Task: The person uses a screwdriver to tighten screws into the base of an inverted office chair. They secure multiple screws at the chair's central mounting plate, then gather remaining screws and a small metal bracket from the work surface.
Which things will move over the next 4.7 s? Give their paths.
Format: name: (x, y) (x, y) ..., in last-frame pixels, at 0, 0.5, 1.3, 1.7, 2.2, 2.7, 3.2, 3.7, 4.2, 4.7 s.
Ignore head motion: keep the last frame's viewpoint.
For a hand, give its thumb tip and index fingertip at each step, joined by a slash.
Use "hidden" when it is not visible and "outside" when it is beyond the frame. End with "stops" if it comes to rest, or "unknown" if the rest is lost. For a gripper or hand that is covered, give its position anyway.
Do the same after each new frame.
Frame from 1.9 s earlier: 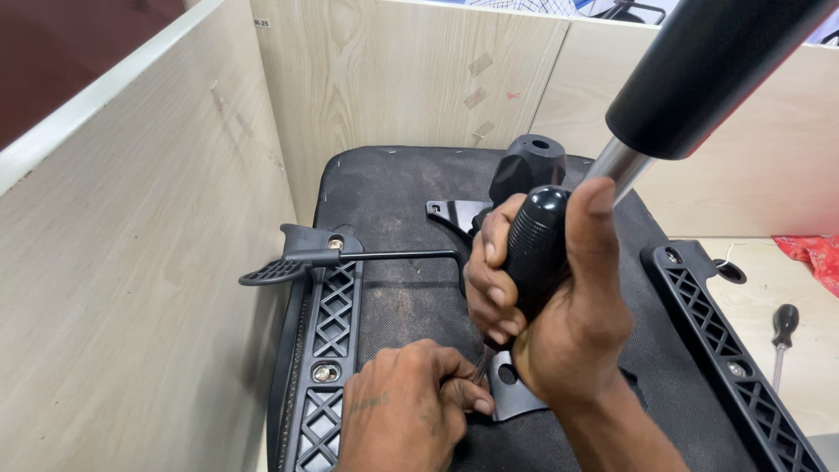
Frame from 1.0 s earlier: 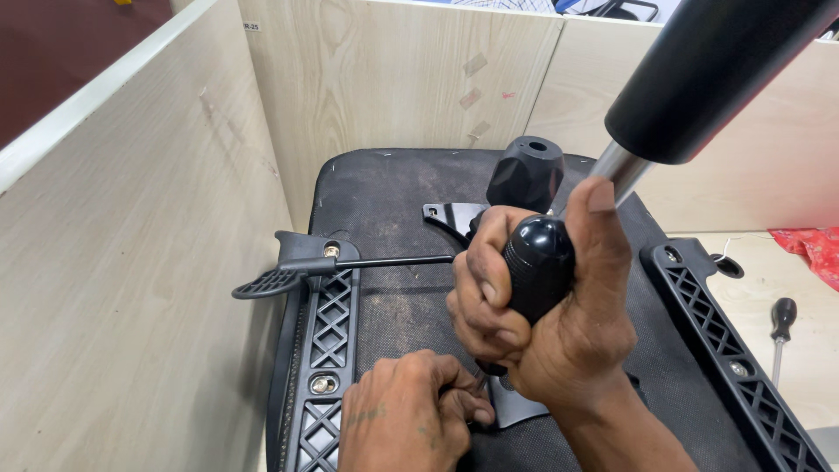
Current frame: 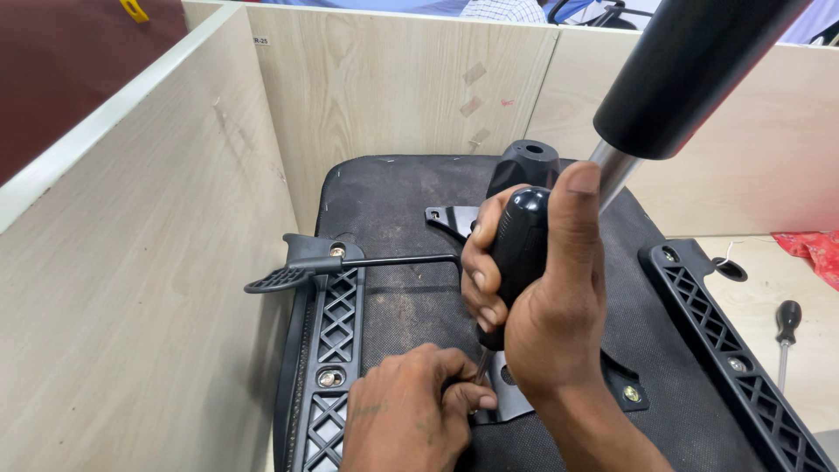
large black-handled screwdriver: (511, 275) (523, 269) (606, 306) (640, 381) (671, 392) stops
left hand: (487, 392)/(477, 396) (517, 390)/(490, 385) (643, 409)/(606, 368) (654, 388)/(633, 349) (680, 388)/(651, 348) (718, 368)/(697, 330) (802, 346)/(761, 309) outside outside outside
right hand: (592, 189)/(489, 252) (596, 232)/(515, 234) (604, 306)/(603, 304) (635, 313)/(614, 304) (671, 332)/(645, 307) (718, 350)/(687, 318) (809, 325)/(754, 300) outside outside outside

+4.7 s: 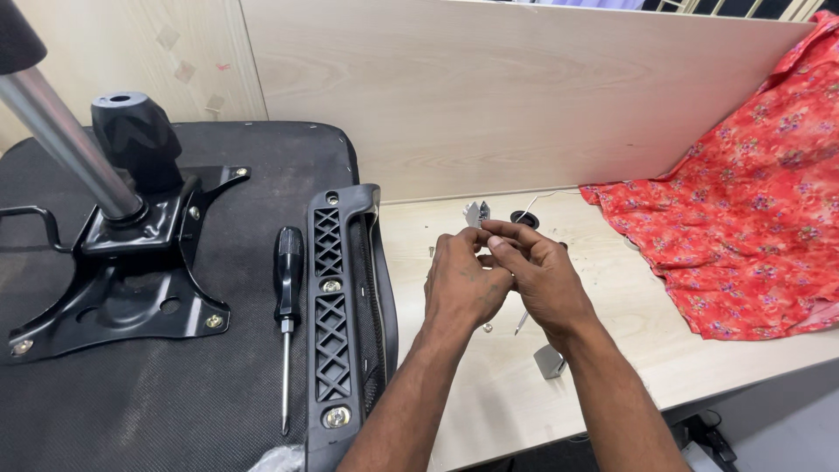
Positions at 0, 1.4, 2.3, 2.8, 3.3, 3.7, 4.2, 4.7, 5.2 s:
large black-handled screwdriver: (287, 319) (287, 319) (287, 319) (287, 319) (287, 319) (287, 319) (287, 319) (287, 319) (294, 233)
bunch of small metal screws: (462, 276) (462, 276) (462, 276) (470, 248) (472, 252) (473, 256) stops
left hand: (508, 262)/(488, 244) (478, 240)/(469, 244) (465, 264)/(456, 258) (461, 251)/(442, 232) (473, 232)/(467, 231) (484, 226)/(484, 226) (457, 183)/(454, 178) (394, 146)/(379, 156) (321, 227)/(277, 226)
right hand: (496, 243)/(483, 229) (506, 247)/(498, 246) (517, 277)/(518, 265) (470, 288)/(471, 247) (482, 273)/(483, 239) (497, 263)/(490, 229) (476, 213)/(468, 205) (388, 222)/(379, 220) (339, 231)/(326, 221)

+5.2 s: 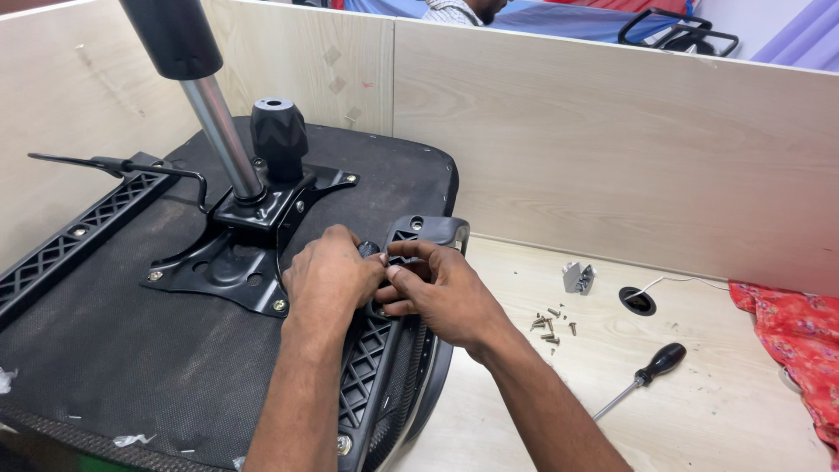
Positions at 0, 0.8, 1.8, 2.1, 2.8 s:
large black-handled screwdriver: (364, 256) (559, 279) (592, 366) (596, 357) (609, 372)
left hand: (384, 258)/(350, 246) (578, 243)/(548, 236) (622, 310)/(606, 342) (629, 306)/(618, 329) (538, 242)/(510, 240)
right hand: (394, 268)/(390, 254) (565, 262)/(565, 243) (594, 338)/(615, 342) (595, 328)/(611, 331) (506, 262)/(491, 240)

